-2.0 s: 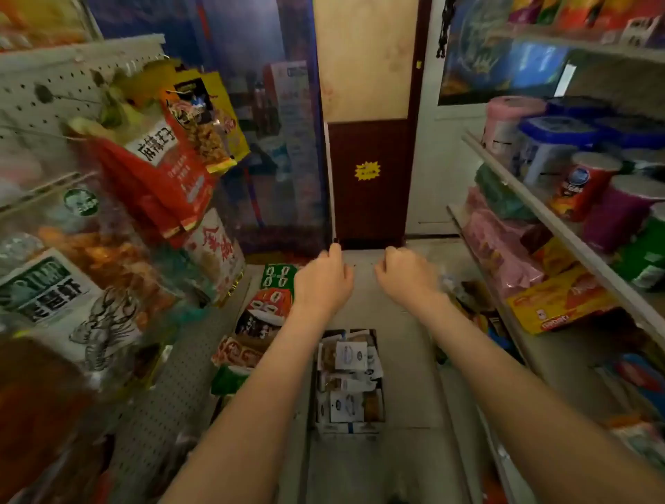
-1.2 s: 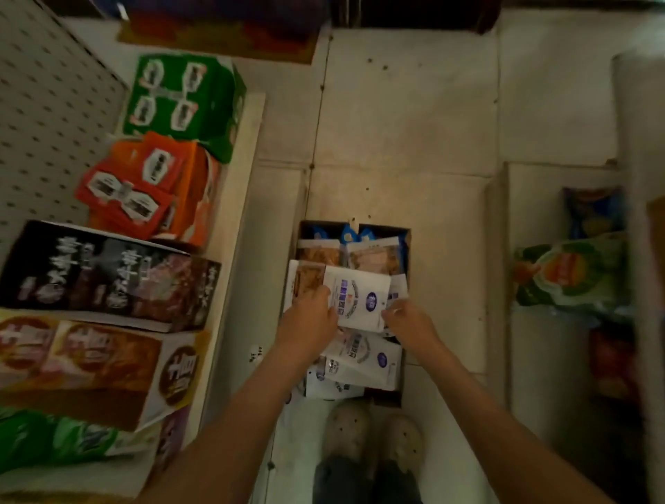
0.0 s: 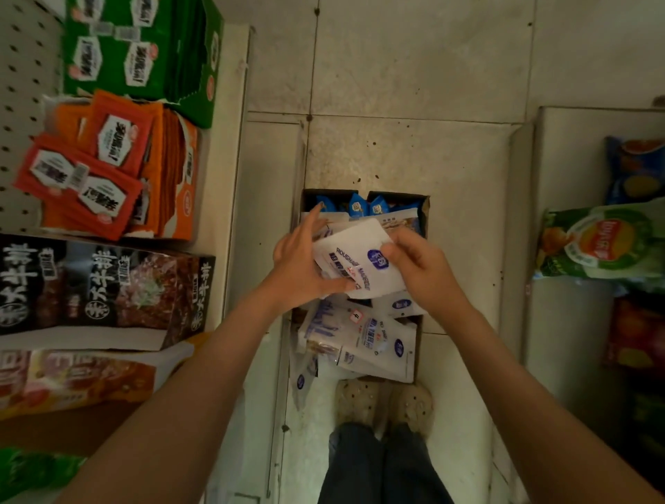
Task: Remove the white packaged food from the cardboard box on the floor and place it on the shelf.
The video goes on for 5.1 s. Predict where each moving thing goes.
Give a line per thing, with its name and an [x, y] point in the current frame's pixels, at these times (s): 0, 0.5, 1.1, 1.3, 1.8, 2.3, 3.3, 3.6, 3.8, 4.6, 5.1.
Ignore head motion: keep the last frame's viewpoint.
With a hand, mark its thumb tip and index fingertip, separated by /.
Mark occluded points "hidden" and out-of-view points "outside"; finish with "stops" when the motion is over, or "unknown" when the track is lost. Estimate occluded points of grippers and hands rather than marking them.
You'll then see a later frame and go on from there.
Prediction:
white snack pouch with blue logo: [348, 264] [371, 282] [350, 285] [344, 286] [356, 291] [420, 344] hidden hidden hidden hidden hidden
white snack pouch with price sticker: [359, 337] [359, 337] [359, 337] [359, 337] [382, 342] [442, 429] hidden hidden hidden hidden hidden
left hand: [354, 284]/[319, 203] [361, 312]/[362, 266] [337, 313]/[328, 283] [335, 313]/[325, 287] [342, 319]/[331, 289] [386, 406]/[360, 327] unknown
right hand: [383, 245]/[381, 257] [394, 238]/[396, 250] [424, 266]/[414, 275] [409, 331]/[415, 340] [394, 342]/[397, 335] [465, 408]/[450, 417] unknown

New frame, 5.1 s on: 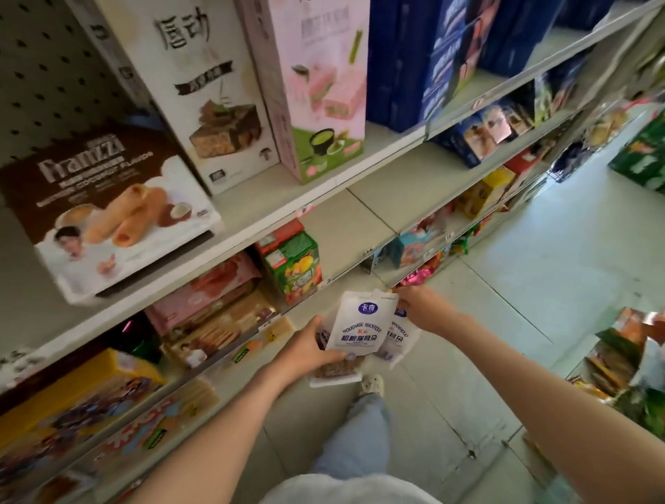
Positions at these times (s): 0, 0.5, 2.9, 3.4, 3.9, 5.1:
white snack pouch with blue logo: [354, 337] [400, 270] [314, 289] [310, 279] [301, 273] [304, 270]
white snack pouch with price sticker: [398, 337] [439, 252] [345, 271] [350, 271] [354, 277] [339, 296]
left hand: [353, 356]/[334, 326] [404, 283]/[378, 266] [320, 301]/[300, 290] [314, 288]/[298, 282] [305, 283]/[288, 276] [309, 296]/[309, 293]
right hand: [400, 300]/[394, 297] [435, 235]/[425, 236] [333, 242]/[333, 234] [337, 242]/[330, 240] [338, 249]/[333, 249] [330, 268]/[321, 254]

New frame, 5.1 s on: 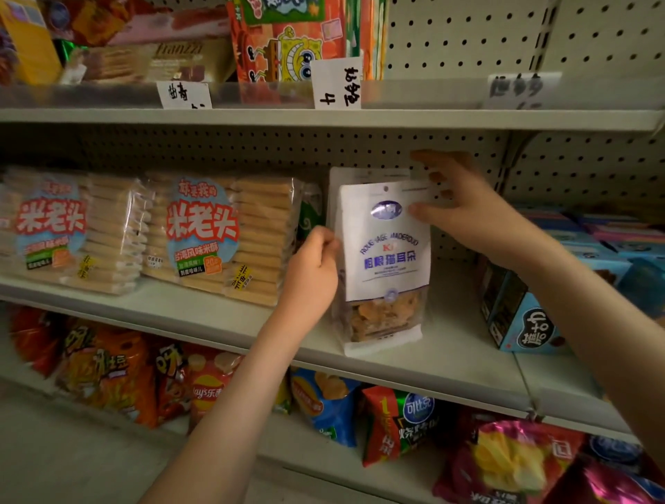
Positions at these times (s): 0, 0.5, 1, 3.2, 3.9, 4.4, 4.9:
white snack pouch with blue logo: [359, 176] [366, 173] [360, 173] [368, 167] [380, 164] [382, 160] [386, 159]
white snack pouch with price sticker: [383, 266] [377, 264] [379, 268] [381, 274] [375, 253] [367, 231] [372, 222]
left hand: [336, 240]/[341, 242] [341, 230]/[345, 226] [342, 235]/[352, 225] [312, 208]/[353, 218] [366, 247]/[354, 218] [356, 249]/[342, 242] [351, 245]/[344, 235]
right hand: [408, 202]/[408, 152] [400, 213]/[395, 217] [428, 203]/[399, 208] [404, 219]/[402, 212] [375, 289]/[396, 233] [370, 270]/[391, 239] [379, 262]/[395, 237]

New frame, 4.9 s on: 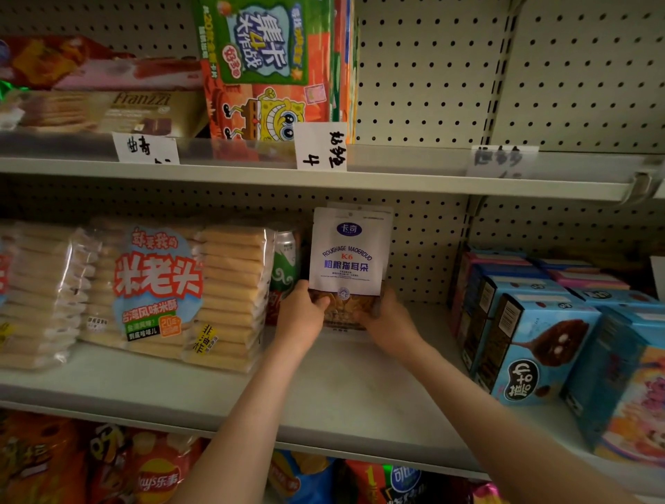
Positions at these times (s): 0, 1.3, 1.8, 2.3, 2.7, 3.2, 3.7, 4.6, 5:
white snack pouch with price sticker: [348, 270] [333, 267] [333, 267] hidden hidden hidden hidden hidden hidden
left hand: [327, 294]/[319, 284] [209, 347]/[221, 335] outside unknown
right hand: [356, 311]/[370, 284] [221, 359]/[221, 340] outside unknown

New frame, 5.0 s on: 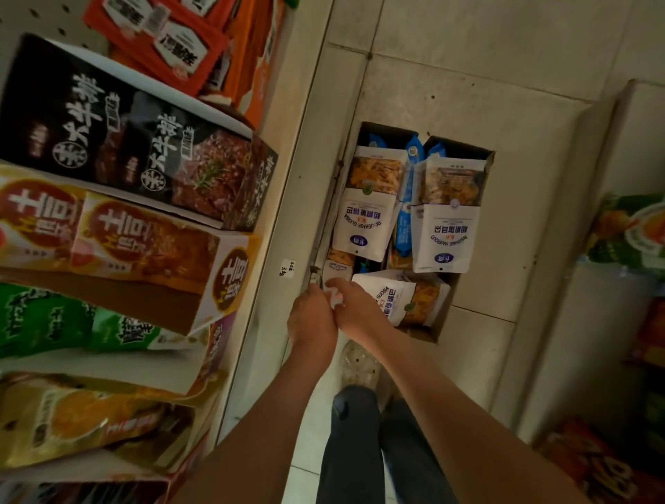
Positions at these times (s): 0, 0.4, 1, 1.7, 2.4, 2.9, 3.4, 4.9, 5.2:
white snack pouch with clear window: [449, 214] [449, 214] [449, 215] [461, 212] [480, 223] [644, 364] hidden hidden hidden
left hand: [321, 295]/[315, 295] [323, 296]/[317, 287] [421, 269]/[413, 267] [436, 247]/[438, 261] [465, 236]/[468, 239] [617, 382]/[586, 379] unknown
right hand: [336, 301]/[325, 282] [342, 302]/[328, 276] [428, 262]/[418, 259] [435, 254]/[426, 249] [465, 257]/[467, 244] [662, 403]/[615, 360] unknown

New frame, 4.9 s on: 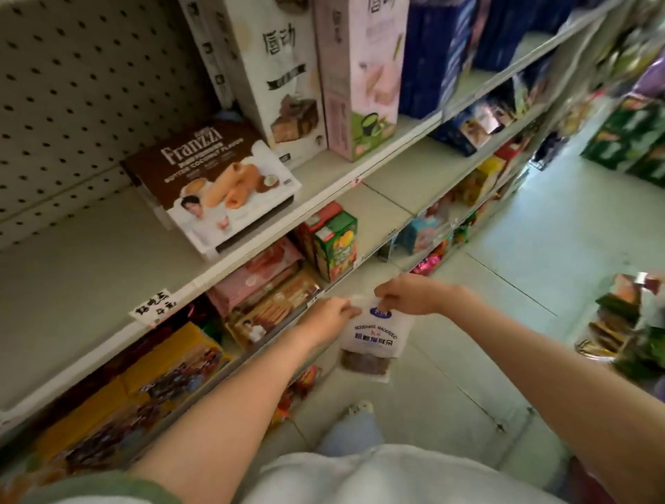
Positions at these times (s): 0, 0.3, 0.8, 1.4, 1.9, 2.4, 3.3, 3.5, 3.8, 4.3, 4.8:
white snack pouch with clear window: [374, 337] [411, 282] [449, 240] [439, 219] [431, 254] [436, 284] [368, 297] [359, 296] [347, 290] [352, 287] [345, 270]
left hand: [359, 309]/[360, 309] [395, 258]/[389, 268] [427, 220]/[423, 224] [407, 196]/[401, 205] [399, 243]/[398, 251] [419, 288]/[407, 297] [355, 302]/[355, 309] [346, 298]/[345, 304] [327, 285]/[329, 290] [327, 279]/[334, 286] [326, 271]/[326, 273]
right hand: [382, 301]/[390, 306] [418, 250]/[426, 252] [464, 235]/[452, 215] [444, 195]/[449, 196] [433, 232]/[427, 233] [435, 264]/[434, 262] [370, 283]/[374, 282] [359, 281]/[362, 281] [347, 272]/[346, 271] [350, 268]/[349, 269] [349, 255]/[350, 257]

